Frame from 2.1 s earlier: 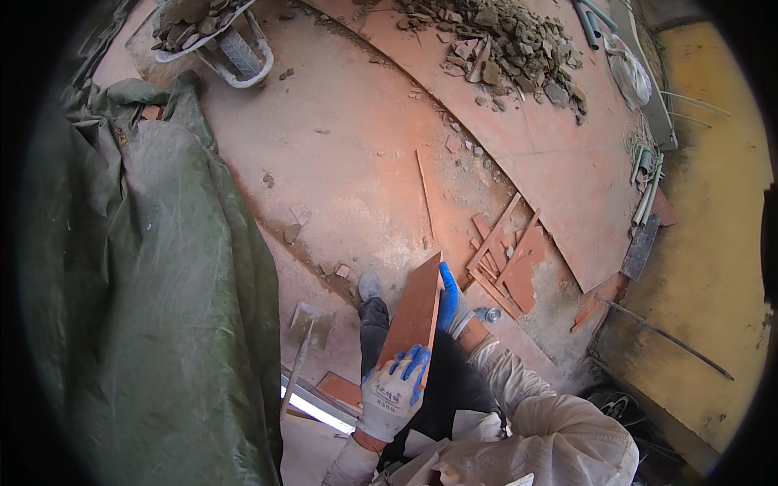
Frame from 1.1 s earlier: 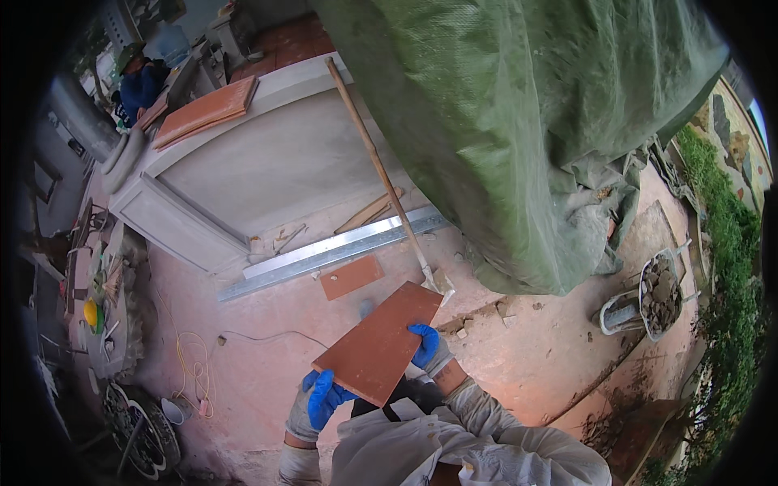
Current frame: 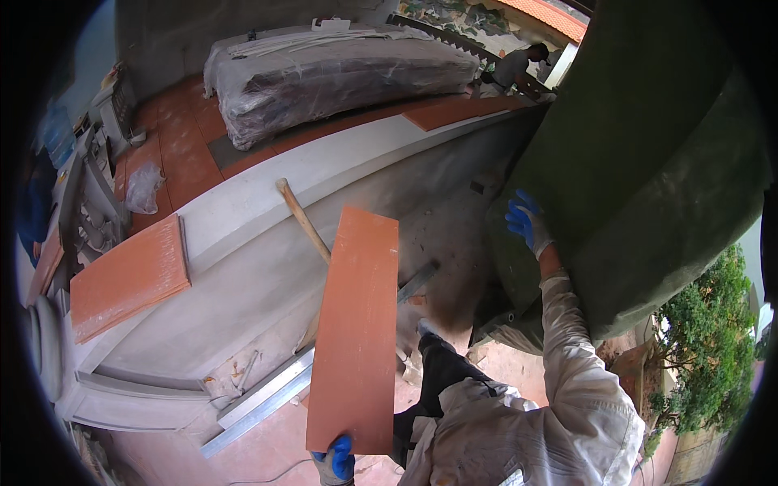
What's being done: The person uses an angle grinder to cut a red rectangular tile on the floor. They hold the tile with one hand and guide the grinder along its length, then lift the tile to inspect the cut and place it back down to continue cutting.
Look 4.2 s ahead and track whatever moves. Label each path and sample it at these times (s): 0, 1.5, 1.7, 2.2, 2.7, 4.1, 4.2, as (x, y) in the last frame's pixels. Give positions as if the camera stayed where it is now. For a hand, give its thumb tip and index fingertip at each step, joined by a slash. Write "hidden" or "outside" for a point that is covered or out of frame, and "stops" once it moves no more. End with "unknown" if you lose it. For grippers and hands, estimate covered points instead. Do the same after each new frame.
red rectangular tile: (356, 328) (485, 140) (493, 132) (492, 123) (492, 120) (415, 90) (415, 90)
left hand: (339, 441)/(323, 416) (470, 149)/(466, 144) (475, 144)/(474, 139) (475, 140)/(473, 138) (482, 126)/(480, 134) (433, 142)/(421, 142) (434, 142)/(422, 143)
right hand: (516, 206)/(517, 190) (541, 175)/(540, 168) (523, 161)/(519, 157) (498, 130)/(496, 132) (496, 125)/(495, 126) (458, 119)/(452, 111) (458, 119)/(451, 111)

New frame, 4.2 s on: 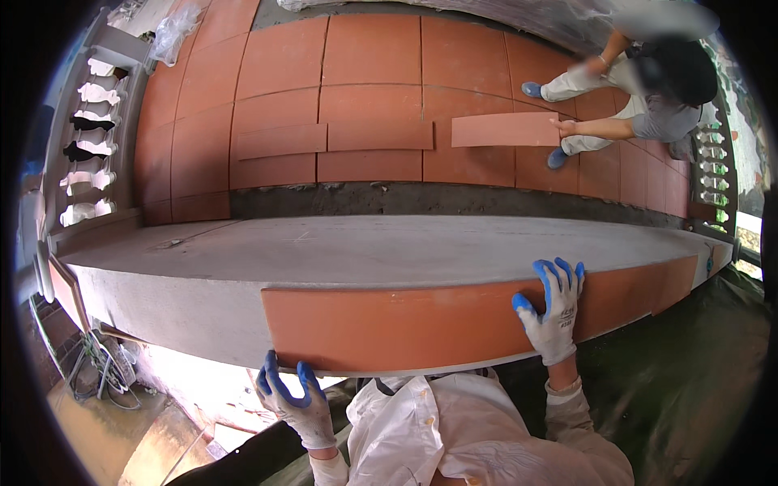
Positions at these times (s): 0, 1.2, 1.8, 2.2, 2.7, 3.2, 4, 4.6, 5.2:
red rectangular tile: (429, 324) (415, 333) (420, 343) (383, 344) (316, 353) (214, 397) (209, 451) (211, 458) (245, 485)
left hand: (302, 367)/(273, 355) (294, 389)/(297, 366) (322, 401)/(321, 379) (336, 400)/(329, 375) (272, 414)/(265, 390) (205, 409)/(201, 399) (224, 473)/(219, 466) (244, 480)/(239, 474) (247, 467)/(260, 469)
right hand: (516, 300)/(538, 265) (488, 331)/(502, 264) (493, 323)/(503, 271) (515, 285)/(515, 243) (474, 284)/(466, 226) (238, 403)/(218, 375) (171, 419)/(179, 407) (171, 438)/(173, 432) outside

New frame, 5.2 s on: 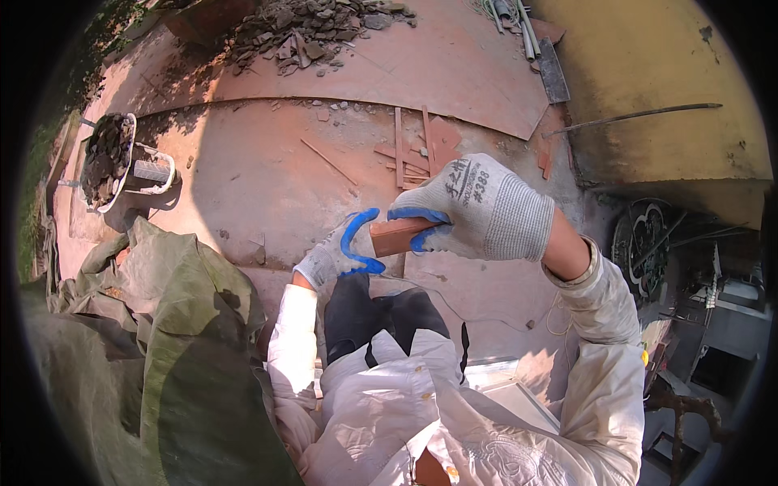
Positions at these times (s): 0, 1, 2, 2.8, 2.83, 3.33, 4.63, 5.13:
red rectangular tile: (399, 234) (308, 202) (334, 193) (326, 199) (326, 199) (327, 190) stops
thin red tile strip: (328, 162) (328, 162) (412, 151) stops
small red tile fragment: (354, 192) (354, 192) (354, 192) (382, 168) stops
blue angle grinder: (438, 215) (438, 215) (438, 215) (438, 215) (438, 215) (438, 215) (428, 212) (320, 185)
left hand: (378, 269)/(368, 222) (299, 213)/(298, 211) (323, 190)/(325, 189) (317, 200)/(315, 209) (318, 200)/(315, 210) (314, 191)/(308, 197) (335, 247)/(331, 233) (325, 195)/(325, 188)
right hand: (427, 235)/(411, 215) (364, 198)/(368, 191) (422, 173)/(424, 174) (381, 174)/(381, 169) (387, 172)/(387, 165) (358, 223)/(359, 207) (419, 225)/(424, 219) (324, 208)/(325, 190)

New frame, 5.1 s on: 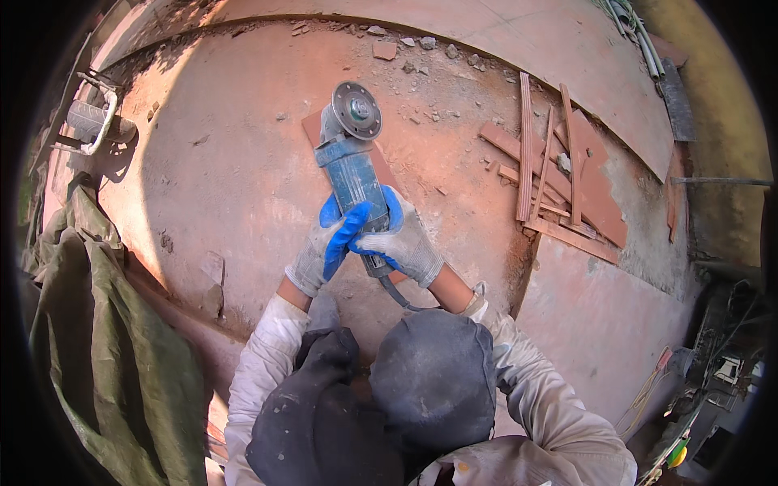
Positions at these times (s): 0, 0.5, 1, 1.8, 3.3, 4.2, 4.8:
blue angle grinder: (353, 176) (317, 152) (277, 149) (293, 149) (275, 172) (319, 192) (324, 182)
left hand: (361, 208)/(365, 188) (311, 181)/(352, 172) (332, 185)/(359, 180) (328, 205)/(343, 199) (327, 205)/(342, 197) (326, 210)/(338, 202) (331, 202)/(350, 202)
right hand: (353, 243)/(364, 193) (361, 277)/(355, 218) (367, 281)/(334, 245) (361, 277)/(322, 260) (372, 287)/(329, 262) (363, 288)/(328, 267) (361, 276)/(359, 221)

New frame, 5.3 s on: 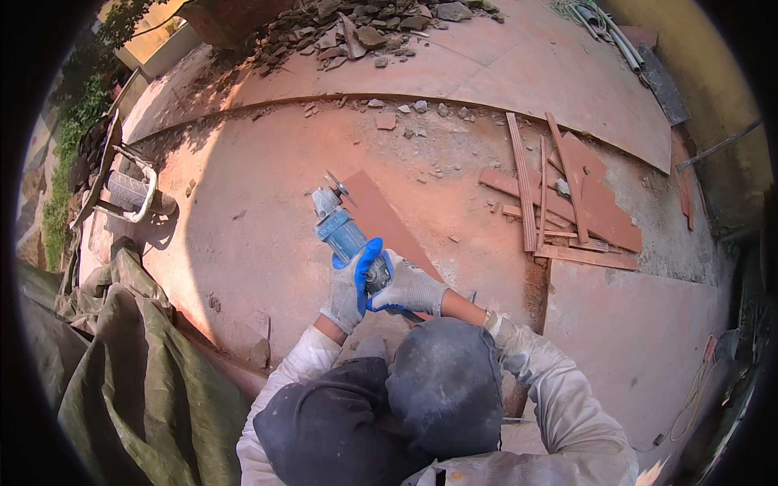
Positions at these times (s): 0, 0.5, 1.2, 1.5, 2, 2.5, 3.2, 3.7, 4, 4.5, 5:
blue angle grinder: (345, 237) (341, 184) (356, 197) (358, 195) stops
left hand: (383, 267)/(370, 235) (355, 194)/(357, 189) (371, 200)/(369, 202) (375, 200)/(369, 204) (375, 196)/(368, 206) (373, 196)/(369, 206) (373, 194)/(366, 207) stops
right hand: (370, 307)/(374, 268) (357, 235)/(370, 213) (366, 232)/(381, 224) stops

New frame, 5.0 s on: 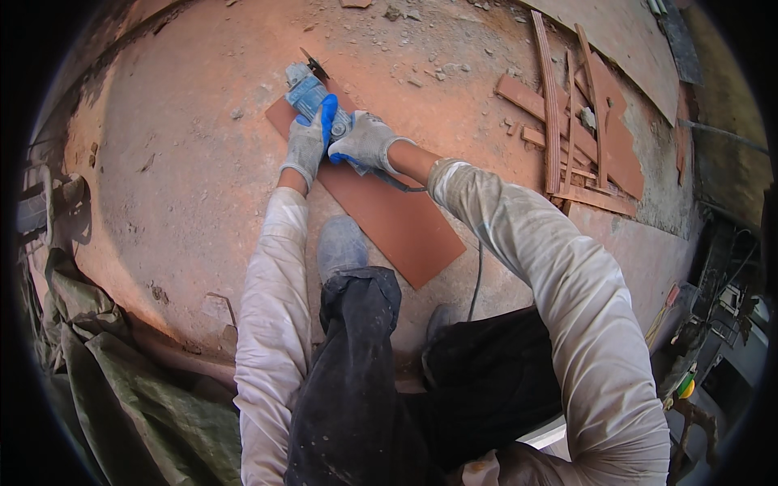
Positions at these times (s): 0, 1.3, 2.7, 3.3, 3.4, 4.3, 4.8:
blue angle grinder: (311, 98) (312, 100) (316, 107) (319, 112) (321, 112) (326, 117) (328, 120)
left hand: (332, 97)/(324, 116) (338, 100)/(326, 119) (341, 110)/(328, 126) (345, 113)/(335, 127) (346, 115)/(334, 130) (352, 119)/(336, 134) (354, 124)/(338, 138)
right hand: (332, 155)/(351, 147) (334, 157)/(351, 144) (338, 170)/(359, 150) (344, 173)/(363, 154) (345, 174)/(363, 158) (348, 179)/(367, 162) (351, 183)/(369, 164)

